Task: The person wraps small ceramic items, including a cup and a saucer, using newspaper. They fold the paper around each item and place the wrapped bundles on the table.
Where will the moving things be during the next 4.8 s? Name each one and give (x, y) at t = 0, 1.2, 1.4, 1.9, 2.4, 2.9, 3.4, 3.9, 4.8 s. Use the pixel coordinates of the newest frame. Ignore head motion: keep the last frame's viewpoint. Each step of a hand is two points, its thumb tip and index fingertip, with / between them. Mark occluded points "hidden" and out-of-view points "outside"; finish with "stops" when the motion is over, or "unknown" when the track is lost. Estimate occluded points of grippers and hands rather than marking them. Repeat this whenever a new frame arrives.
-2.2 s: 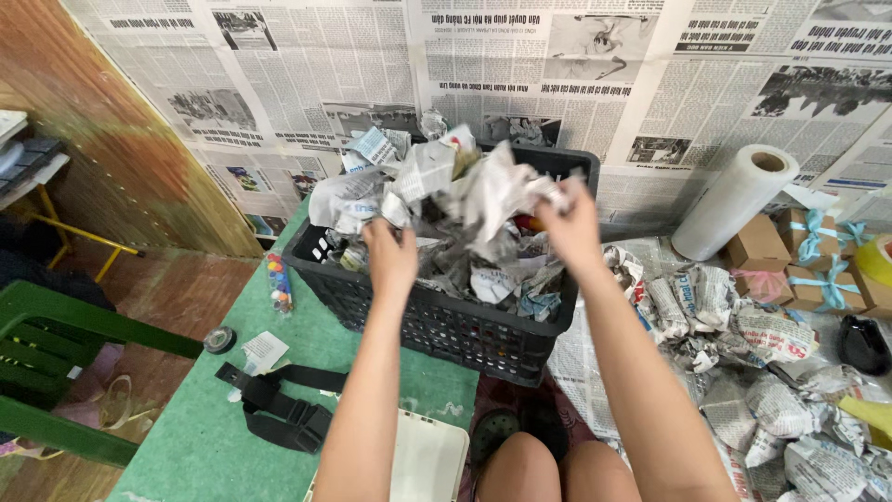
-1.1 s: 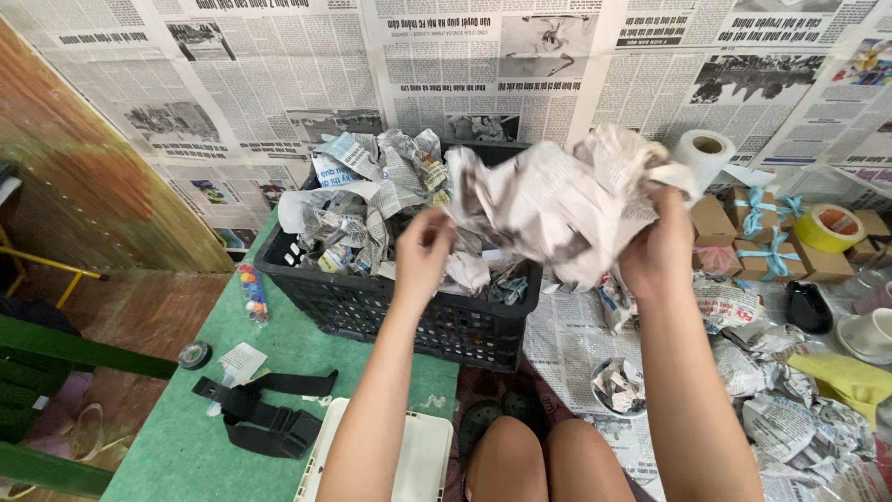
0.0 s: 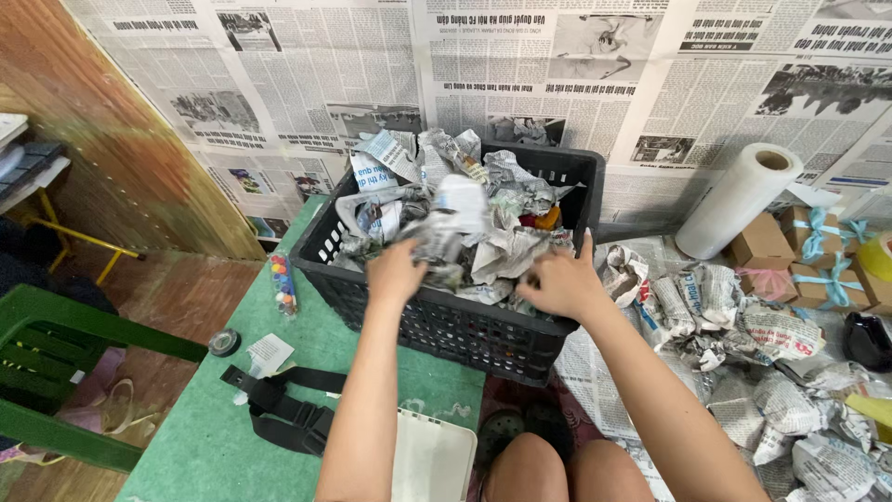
newspaper sheet with blue headline: (381, 162) (381, 162) (381, 162) (381, 162) (381, 162) (409, 182) (528, 218) (657, 295) outside
left hand: (429, 265)/(421, 245) (497, 292)/(497, 270) (491, 280)/(491, 275) (472, 283)/(474, 269) (383, 256)/(367, 245) (396, 226)/(391, 227) (481, 227)/(487, 225) (554, 323)/(552, 296) (579, 416)/(588, 415)
right hand: (523, 287)/(541, 282) (500, 253)/(486, 217) (495, 264)/(515, 248) (507, 264)/(497, 221) (497, 298)/(501, 273) (490, 286)/(498, 264) (524, 221)/(524, 225) (580, 302)/(578, 288) outside

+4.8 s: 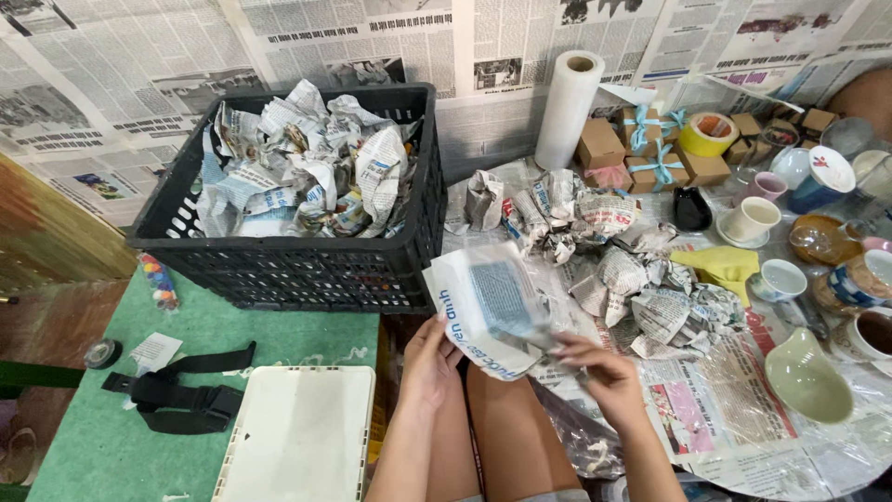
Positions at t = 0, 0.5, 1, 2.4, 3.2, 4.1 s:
newspaper sheet with blue headline: (488, 310) (472, 313) (475, 306) (492, 415) (488, 414) (468, 463)
small ceramic cup stuffed with paper: hidden (528, 303) (528, 303) (528, 303) (517, 306) (504, 404)
left hand: (440, 319)/(451, 317) (441, 330)/(430, 320) (469, 356)/(465, 335) (471, 412)/(499, 383) (533, 443)/(557, 416) (524, 476)/(530, 425)
right hand: (571, 376)/(568, 361) (525, 376)/(530, 354) (492, 359)/(510, 314) (532, 375)/(559, 334) (504, 332)/(510, 286) (489, 406)/(493, 349)

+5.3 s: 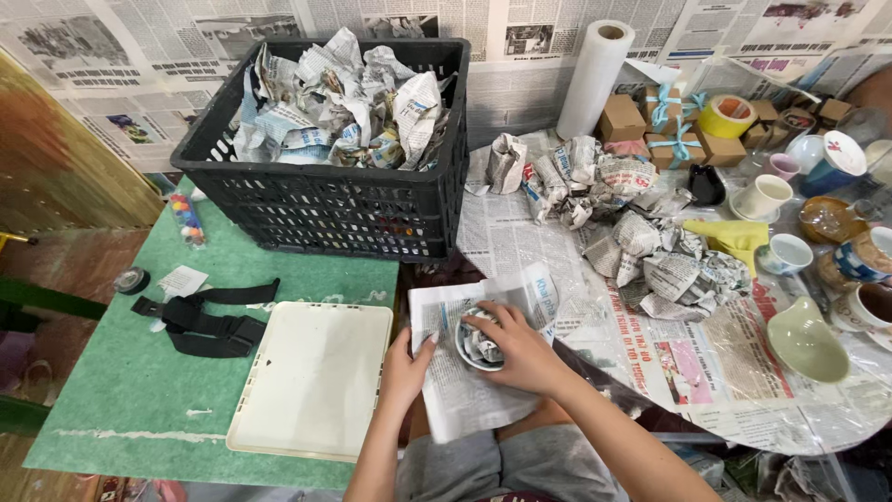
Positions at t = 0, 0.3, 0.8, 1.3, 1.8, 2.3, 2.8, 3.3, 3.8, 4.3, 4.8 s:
newspaper sheet with blue headline: (477, 360) (470, 364) (470, 355) (487, 344) (484, 364) (488, 376) (500, 367) (486, 380) (488, 391) (482, 370) (475, 373)
small ceramic cup stuffed with paper: (482, 342) (478, 347) (477, 350) (486, 354) (481, 351) (483, 362) (487, 358) (483, 366) (481, 373) hidden hidden
left hand: (434, 337)/(429, 327) (434, 338)/(431, 328) (427, 334)/(427, 329) (469, 360)/(466, 352) (458, 367)/(458, 351) (465, 362)/(460, 335) (471, 355)/(482, 334) (467, 363)/(487, 335) (468, 361)/(495, 333) (483, 355)/(496, 334) (431, 397)/(439, 352)
right hand: (481, 373)/(465, 317) (482, 382)/(462, 319) (482, 386)/(461, 315) (492, 402)/(482, 313) (484, 314)/(484, 300) (504, 349)/(482, 342) (541, 377)/(522, 324) (502, 338)/(495, 334) (545, 428)/(504, 368) (503, 352)/(510, 347) (504, 353)/(504, 340)

